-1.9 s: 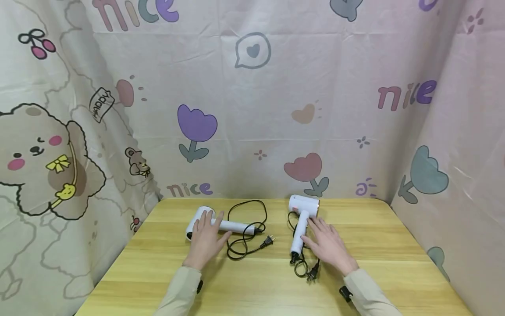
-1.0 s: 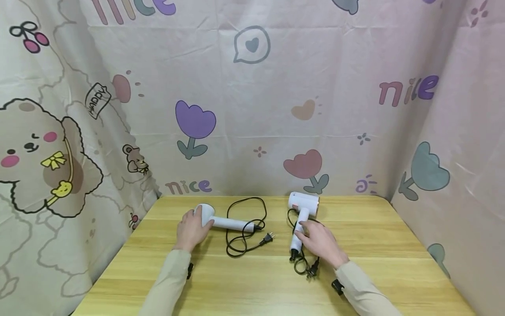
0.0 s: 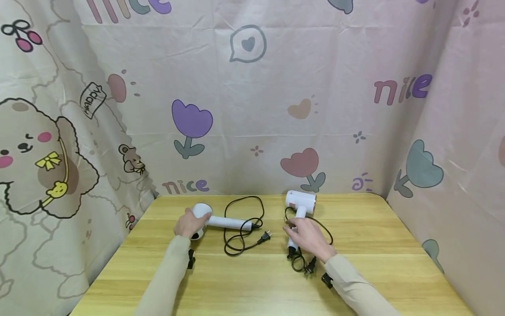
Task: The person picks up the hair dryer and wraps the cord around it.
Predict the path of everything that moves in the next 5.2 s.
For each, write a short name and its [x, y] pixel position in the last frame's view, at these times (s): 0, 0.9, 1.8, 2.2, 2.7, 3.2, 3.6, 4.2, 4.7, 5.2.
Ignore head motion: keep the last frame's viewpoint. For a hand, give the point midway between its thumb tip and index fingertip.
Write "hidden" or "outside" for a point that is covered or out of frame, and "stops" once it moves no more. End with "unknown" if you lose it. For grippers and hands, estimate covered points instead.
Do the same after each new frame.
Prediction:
white hair dryer with black cord: [216, 221] [222, 207] [226, 211] stops
left hand: [193, 216] [201, 203] [206, 203] [208, 205] [205, 204] [203, 204] [204, 205] [204, 207] [207, 208] [210, 209]
right hand: [280, 229] [259, 216] [265, 212] [264, 213] [258, 218] [269, 197] [273, 200] [266, 208] [265, 211] [267, 216]

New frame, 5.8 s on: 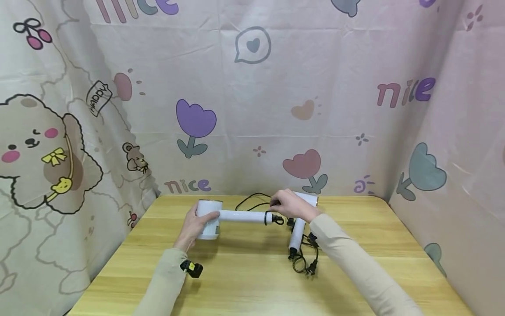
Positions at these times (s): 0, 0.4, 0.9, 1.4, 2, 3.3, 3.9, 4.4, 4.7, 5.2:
white hair dryer with black cord: [226, 215] [226, 210] [226, 210] [217, 198] [224, 206] [234, 209] [231, 203] [224, 196] stops
left hand: [207, 208] [202, 204] [206, 207] [197, 203] [206, 208] [214, 203] [208, 199] [203, 200] stops
right hand: [264, 212] [260, 211] [259, 206] [259, 205] [277, 205] [274, 191] [267, 193] [271, 195] [270, 202] [270, 211]

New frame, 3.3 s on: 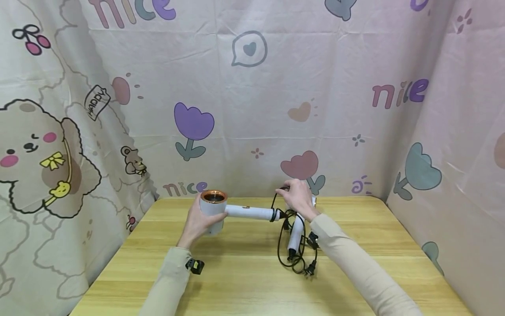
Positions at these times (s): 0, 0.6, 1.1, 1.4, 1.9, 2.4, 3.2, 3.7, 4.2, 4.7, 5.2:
white hair dryer with black cord: [233, 211] [230, 204] [223, 198] [223, 199] [222, 199] [232, 207] [234, 217] [234, 216] [230, 210] [228, 197] [221, 195]
left hand: [213, 205] [207, 202] [202, 202] [204, 203] [203, 204] [215, 209] [217, 216] [217, 214] [208, 207] [203, 198] [201, 199]
right hand: [272, 192] [265, 195] [270, 196] [269, 204] [269, 213] [282, 211] [279, 191] [273, 192] [267, 193] [267, 199] [268, 205]

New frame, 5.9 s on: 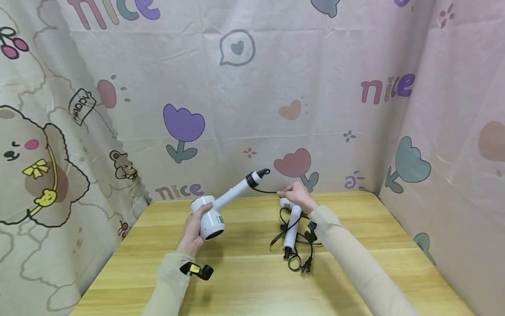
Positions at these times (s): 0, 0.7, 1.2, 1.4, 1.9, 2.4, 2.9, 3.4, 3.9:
white hair dryer with black cord: [222, 201] [228, 217] [230, 215] [228, 214] [222, 206] [217, 201] [217, 200] [223, 202] [227, 205]
left hand: [202, 207] [210, 217] [209, 213] [207, 210] [198, 205] [196, 205] [198, 206] [204, 209] [210, 211]
right hand: [277, 199] [268, 183] [264, 183] [262, 187] [257, 193] [257, 200] [266, 206] [268, 212] [272, 200]

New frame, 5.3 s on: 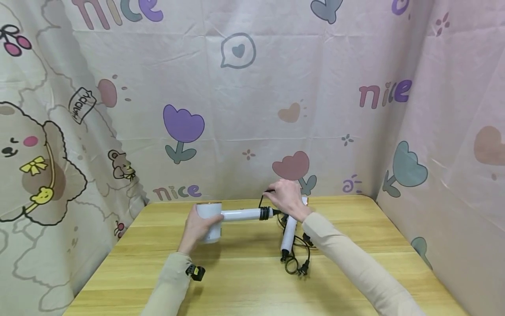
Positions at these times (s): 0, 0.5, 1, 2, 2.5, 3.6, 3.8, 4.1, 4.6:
white hair dryer with black cord: [227, 216] [225, 205] [220, 202] [217, 198] [224, 200] [234, 216] [232, 214] [229, 212] [225, 204]
left hand: [206, 213] [200, 204] [198, 204] [199, 205] [205, 208] [214, 212] [211, 211] [206, 209] [200, 203]
right hand: [260, 195] [258, 198] [260, 200] [273, 202] [274, 203] [268, 186] [266, 189] [264, 193] [261, 196]

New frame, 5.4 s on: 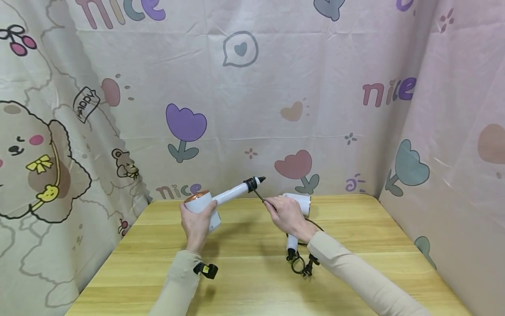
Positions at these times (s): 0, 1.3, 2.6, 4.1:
white hair dryer with black cord: [220, 198] [225, 201] [241, 219] [227, 195]
left hand: [197, 201] [206, 205] [222, 214] [202, 197]
right hand: [259, 204] [282, 215] [279, 186] [263, 205]

